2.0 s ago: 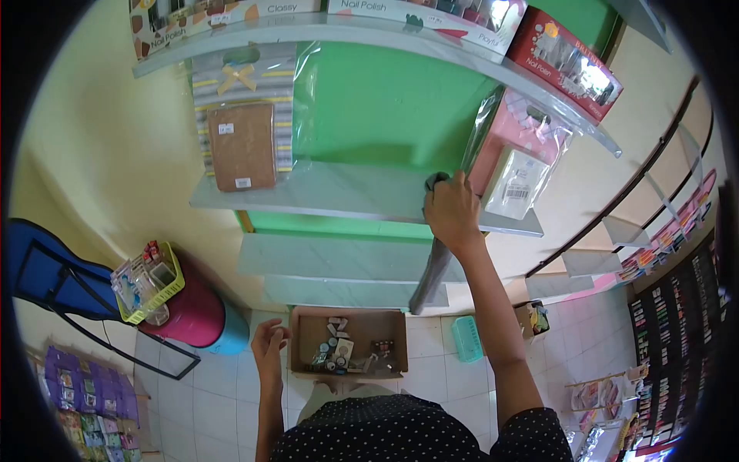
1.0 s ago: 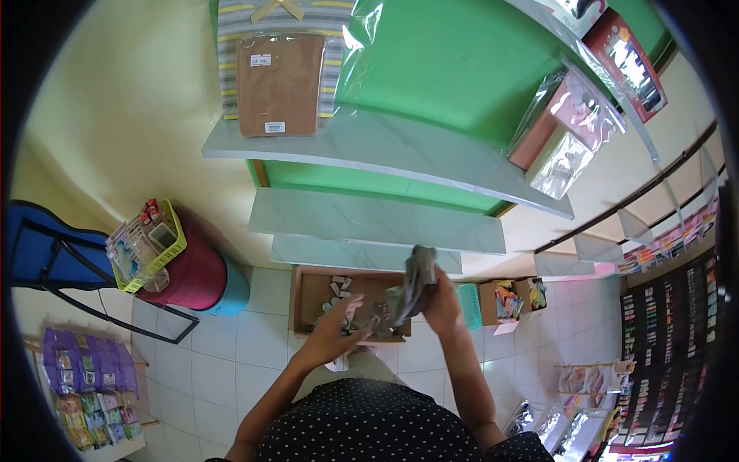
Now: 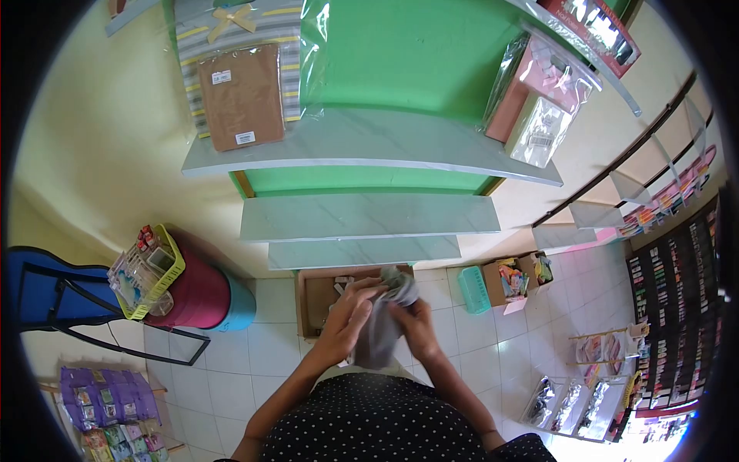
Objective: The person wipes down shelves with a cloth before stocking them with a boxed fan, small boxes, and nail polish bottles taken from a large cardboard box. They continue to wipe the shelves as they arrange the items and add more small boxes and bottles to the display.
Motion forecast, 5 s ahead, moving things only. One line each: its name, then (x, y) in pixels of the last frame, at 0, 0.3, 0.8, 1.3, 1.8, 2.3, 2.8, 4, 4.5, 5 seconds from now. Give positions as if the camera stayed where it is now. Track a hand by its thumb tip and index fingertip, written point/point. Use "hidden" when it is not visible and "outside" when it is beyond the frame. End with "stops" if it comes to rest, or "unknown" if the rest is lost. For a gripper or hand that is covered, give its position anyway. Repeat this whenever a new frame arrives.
gray cleaning cloth: (383, 320) (441, 329) (401, 367) (362, 361) (362, 351) (359, 374) (455, 350) (389, 282) (471, 290) (480, 309)
boxed mini fan: (353, 310) (353, 310) (353, 310) (356, 308) (367, 304) (377, 298) (429, 352) (371, 301) (414, 124) (428, 80)
left hand: (372, 305)/(381, 290) (357, 315)/(356, 300) (358, 328)/(354, 320) (364, 311)/(352, 305) (370, 312)/(363, 298) (382, 293)/(375, 291) (436, 348)/(428, 345) (400, 320)/(348, 280) (389, 124)/(354, 70) (427, 82)/(401, 42)
right hand: (390, 304)/(387, 293) (453, 310)/(434, 303) (406, 368)/(403, 365) (367, 365)/(362, 362) (368, 355)/(362, 354) (361, 376)/(357, 373) (451, 360)/(445, 347) (394, 317)/(403, 284) (508, 265)/(485, 258) (512, 285)/(490, 287)

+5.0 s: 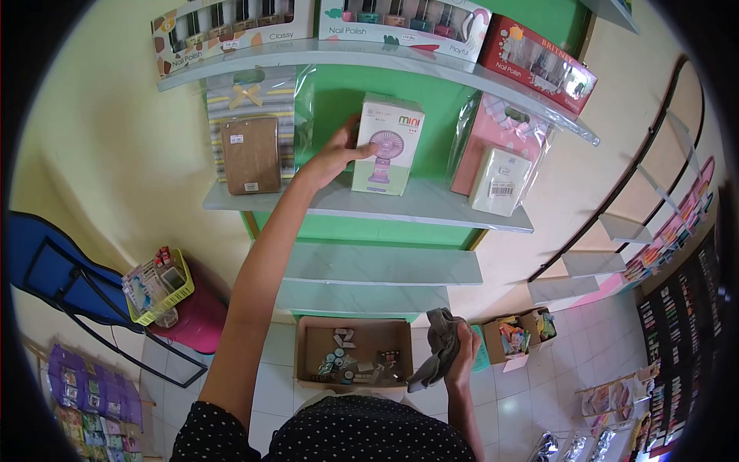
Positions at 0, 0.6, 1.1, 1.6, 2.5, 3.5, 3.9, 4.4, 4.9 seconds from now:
gray cleaning cloth: (439, 344) (439, 338) (413, 310) (416, 312) (411, 339) (470, 271) (401, 267) (387, 263) (256, 260)
left hand: (382, 148)/(371, 115) (358, 211)/(326, 162) (409, 334)/(405, 316) (400, 298)/(400, 285) (364, 282)/(376, 281) (323, 337)/(321, 328) (278, 392)/(274, 389) (278, 417)/(275, 415) (280, 444)/(281, 445)
right hand: (469, 322)/(450, 325) (463, 322)/(450, 312) (442, 308)/(433, 296) (460, 302)/(443, 283) (449, 324)/(444, 320) (485, 266)/(480, 252) (397, 267)/(409, 248) (385, 276)/(388, 250) (257, 269)/(260, 244)

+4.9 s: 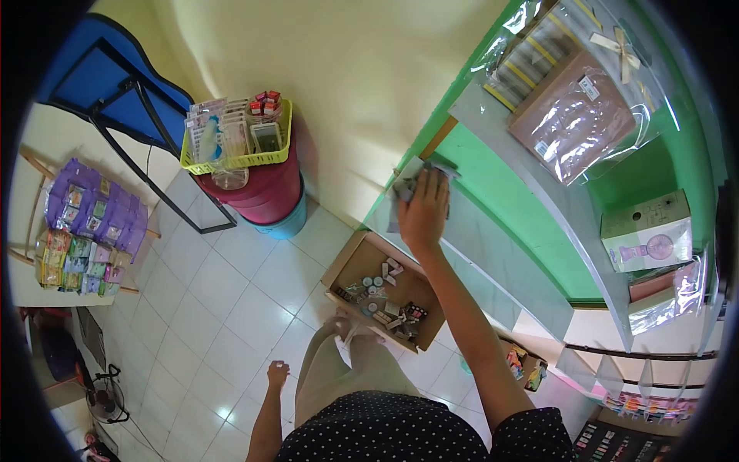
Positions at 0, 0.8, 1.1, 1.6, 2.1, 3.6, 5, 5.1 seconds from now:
gray cleaning cloth: (411, 187) (447, 216) (414, 196) (548, 303) (557, 316) (443, 211) (518, 279) (537, 300)
left hand: (284, 363)/(283, 361) (271, 357)/(270, 354) (274, 350)/(274, 346) (288, 335)/(286, 330) (558, 423)/(566, 403) (386, 233)/(376, 190) (394, 230)/(397, 191) (393, 231)/(397, 190)
right hand: (406, 198)/(429, 173) (433, 229)/(453, 200) (410, 218)/(429, 186) (542, 309)/(556, 297) (556, 317)/(570, 310) (437, 227)/(451, 197) (511, 283)/(527, 268) (536, 302)/(549, 290)

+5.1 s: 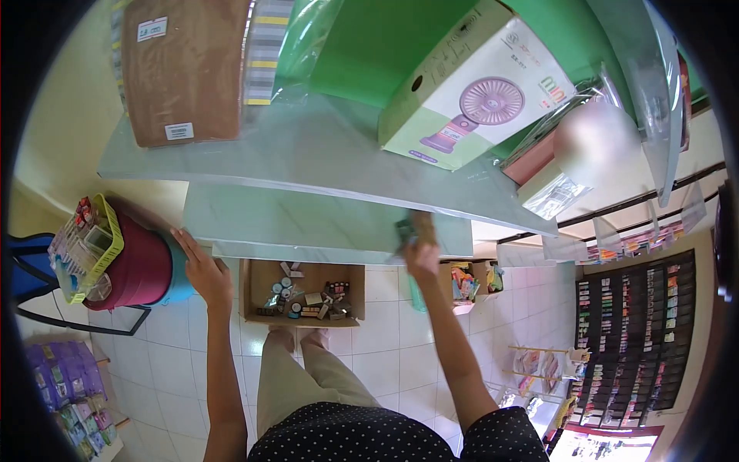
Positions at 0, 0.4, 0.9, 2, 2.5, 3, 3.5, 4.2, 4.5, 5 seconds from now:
gray cleaning cloth: (408, 234) (434, 233) (286, 225) (331, 217) (459, 235) (353, 260) (422, 260) (344, 246) (292, 244) (235, 237)
left hand: (209, 261)/(180, 229) (214, 258)/(180, 229) (216, 261)/(182, 231) (208, 261)/(182, 230) (208, 264)/(183, 230) (212, 264)/(185, 231) (234, 317)/(213, 295) (307, 418)/(294, 404) stops
right hand: (409, 237)/(416, 217) (437, 240)/(442, 218) (297, 234)/(275, 200) (346, 229)/(329, 213) (464, 243)/(459, 223) (370, 278)/(358, 259) (431, 258)/(427, 252) (343, 256)/(340, 234) (290, 258)/(282, 234) (232, 252)/(228, 229)

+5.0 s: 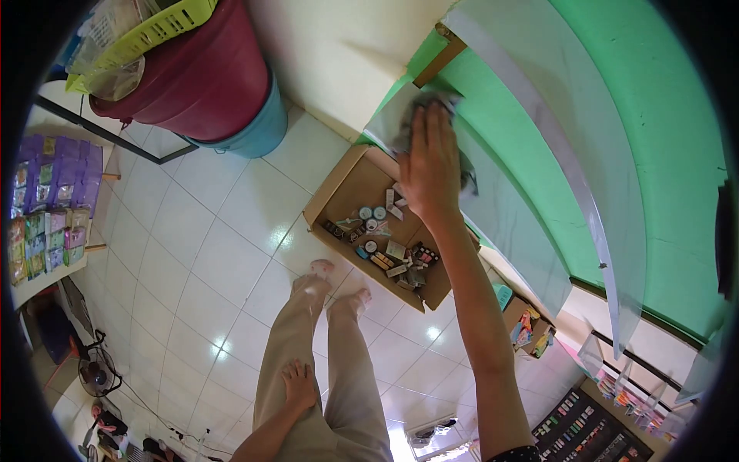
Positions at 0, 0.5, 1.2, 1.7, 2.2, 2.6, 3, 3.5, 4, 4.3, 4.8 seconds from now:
gray cleaning cloth: (427, 133) (423, 140) (521, 232) (563, 296) (473, 191) (471, 247) (554, 250) (476, 156) (486, 151) (571, 288) (587, 336)
right hand: (402, 149)/(426, 112) (388, 145)/(422, 113) (501, 235)/(530, 219) (557, 293)/(569, 284) (445, 204)/(462, 176) (507, 273)/(502, 254) (598, 270)/(602, 238) (570, 172)/(570, 128) (575, 169)/(585, 134) (601, 300)/(615, 279) (595, 345)/(609, 334)

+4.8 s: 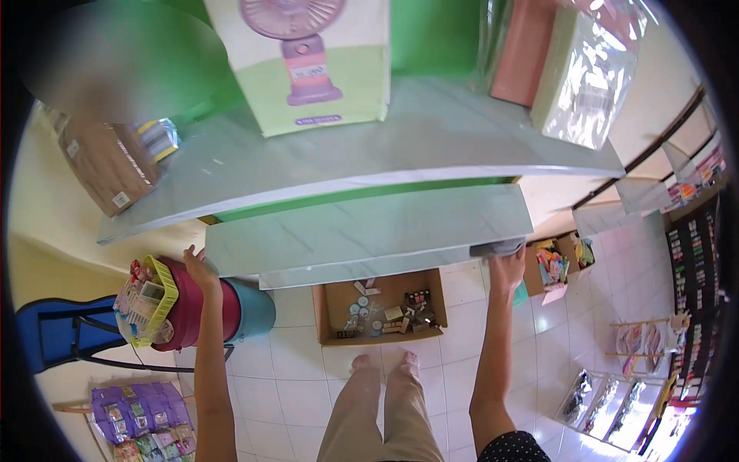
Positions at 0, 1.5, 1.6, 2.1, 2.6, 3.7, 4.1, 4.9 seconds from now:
gray cleaning cloth: (494, 248) (233, 178) (211, 194) (213, 201) (438, 196) (392, 184) (325, 171) (447, 218)
boxed mini fan: (306, 55) (306, 55) (306, 55) (306, 55) (306, 55) (203, 314) (216, 352) (201, 308)
left hand: (185, 252)/(192, 244) (193, 249)/(203, 245) (193, 249)/(202, 244) (194, 248)/(203, 246) (195, 264)/(192, 263) (149, 442)/(143, 400) (181, 458)/(173, 429) (153, 445)/(146, 403)
right hand: (516, 243)/(512, 224) (188, 176)/(208, 140) (177, 200)/(194, 159) (208, 232)/(196, 180) (445, 194)/(444, 136) (286, 183)/(296, 142) (228, 198)/(235, 165) (378, 198)/(384, 175)

